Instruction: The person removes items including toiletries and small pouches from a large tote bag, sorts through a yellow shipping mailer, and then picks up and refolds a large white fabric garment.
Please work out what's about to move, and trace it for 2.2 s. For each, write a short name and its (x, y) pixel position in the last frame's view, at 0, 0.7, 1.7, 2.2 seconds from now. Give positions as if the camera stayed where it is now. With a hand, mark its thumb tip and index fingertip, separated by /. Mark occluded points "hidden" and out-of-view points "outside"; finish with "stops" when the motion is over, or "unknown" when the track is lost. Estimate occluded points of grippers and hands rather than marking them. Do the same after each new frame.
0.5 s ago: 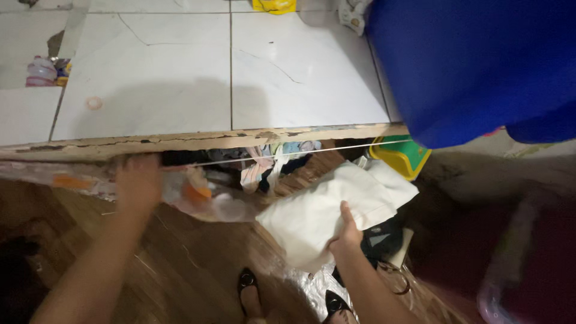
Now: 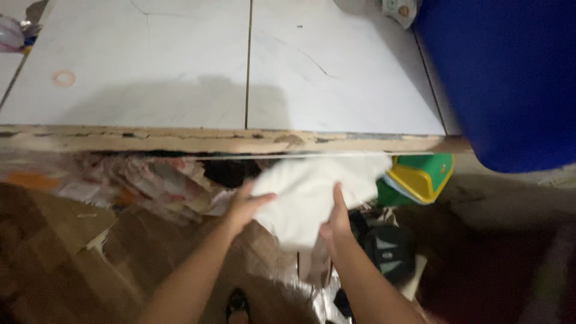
folded white garment: (311, 193) (278, 158) hidden hidden
pink curtain with colorful dots: (121, 182) (85, 173) (370, 213) (459, 265)
left hand: (274, 195)/(265, 182) (230, 176)/(231, 167) (468, 240)/(472, 216) (550, 269)/(546, 244)
right hand: (336, 181)/(314, 180) (191, 179)/(204, 148) (574, 204)/(568, 201) outside

